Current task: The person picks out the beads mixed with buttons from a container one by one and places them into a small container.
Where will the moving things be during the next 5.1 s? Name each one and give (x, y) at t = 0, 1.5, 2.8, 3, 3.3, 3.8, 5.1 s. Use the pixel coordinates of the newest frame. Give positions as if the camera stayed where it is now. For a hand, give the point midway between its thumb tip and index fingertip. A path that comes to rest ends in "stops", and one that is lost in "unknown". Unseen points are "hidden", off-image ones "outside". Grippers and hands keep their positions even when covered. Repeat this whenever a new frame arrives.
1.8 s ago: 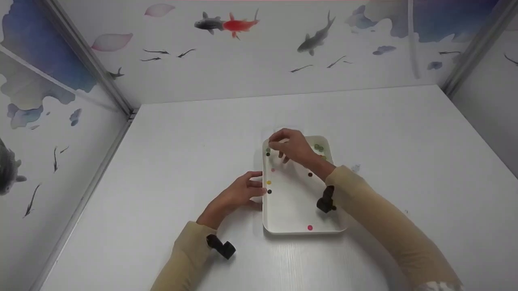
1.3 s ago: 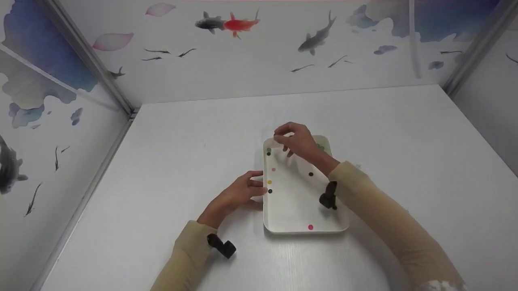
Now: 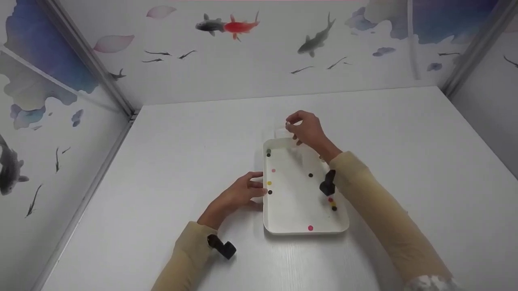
right hand: (290, 125) (295, 124) (289, 129) (287, 130) (283, 134) (280, 140) (276, 152)

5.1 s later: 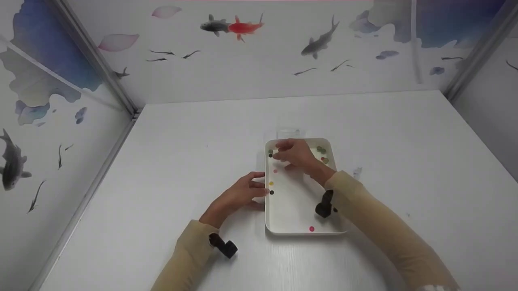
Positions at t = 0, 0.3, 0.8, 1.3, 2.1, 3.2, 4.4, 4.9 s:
green glass bead: (270, 151) (270, 151) (270, 151) (270, 151) hidden hidden (272, 142) (283, 130)
right hand: (278, 153) (278, 153) (277, 152) (276, 152) (273, 153) (274, 152) (277, 142) (288, 130)

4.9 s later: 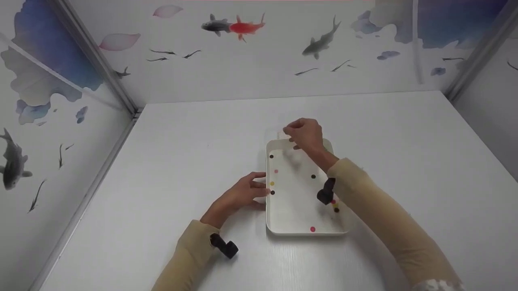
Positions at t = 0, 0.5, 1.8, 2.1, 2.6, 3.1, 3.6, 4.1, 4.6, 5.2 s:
green glass bead: (284, 130) (291, 126) hidden (299, 129) stops
right hand: (289, 130) (294, 126) (304, 126) (305, 126) (305, 130) (312, 134) (317, 144) (319, 155) (330, 161) (336, 171)

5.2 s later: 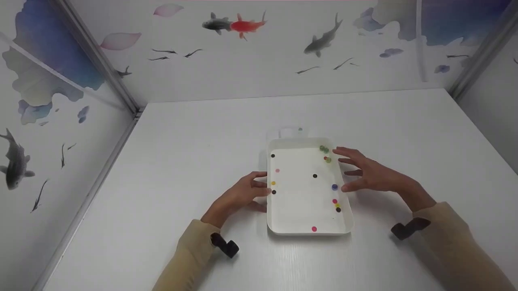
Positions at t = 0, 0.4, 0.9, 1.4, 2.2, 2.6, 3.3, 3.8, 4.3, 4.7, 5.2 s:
left hand: (274, 184) (274, 183) (274, 184) (274, 184) (274, 184) (273, 183) (271, 174) (281, 174) (297, 165) (308, 160) (314, 153)

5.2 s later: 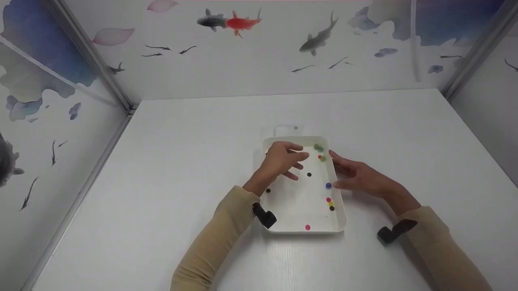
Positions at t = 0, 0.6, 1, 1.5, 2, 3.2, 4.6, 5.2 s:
left hand: (309, 152) (316, 150) (318, 150) stops

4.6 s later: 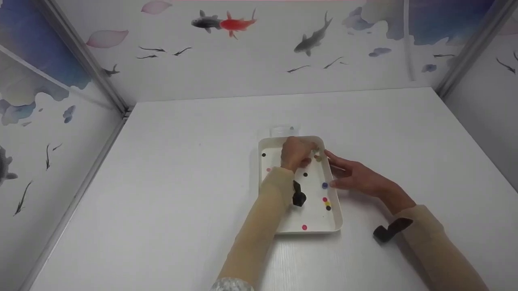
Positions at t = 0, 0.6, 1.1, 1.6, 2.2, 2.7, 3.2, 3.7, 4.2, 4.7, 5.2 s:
green glass bead: (314, 146) (314, 147) (315, 147) (314, 146) (311, 146) (306, 146) (303, 146) (301, 144) (294, 141) (292, 134) (287, 127)
left hand: (316, 149) (315, 148) (314, 148) (314, 148) (311, 148) (305, 148) (302, 148) (301, 147) (296, 142) (293, 136) (289, 128)

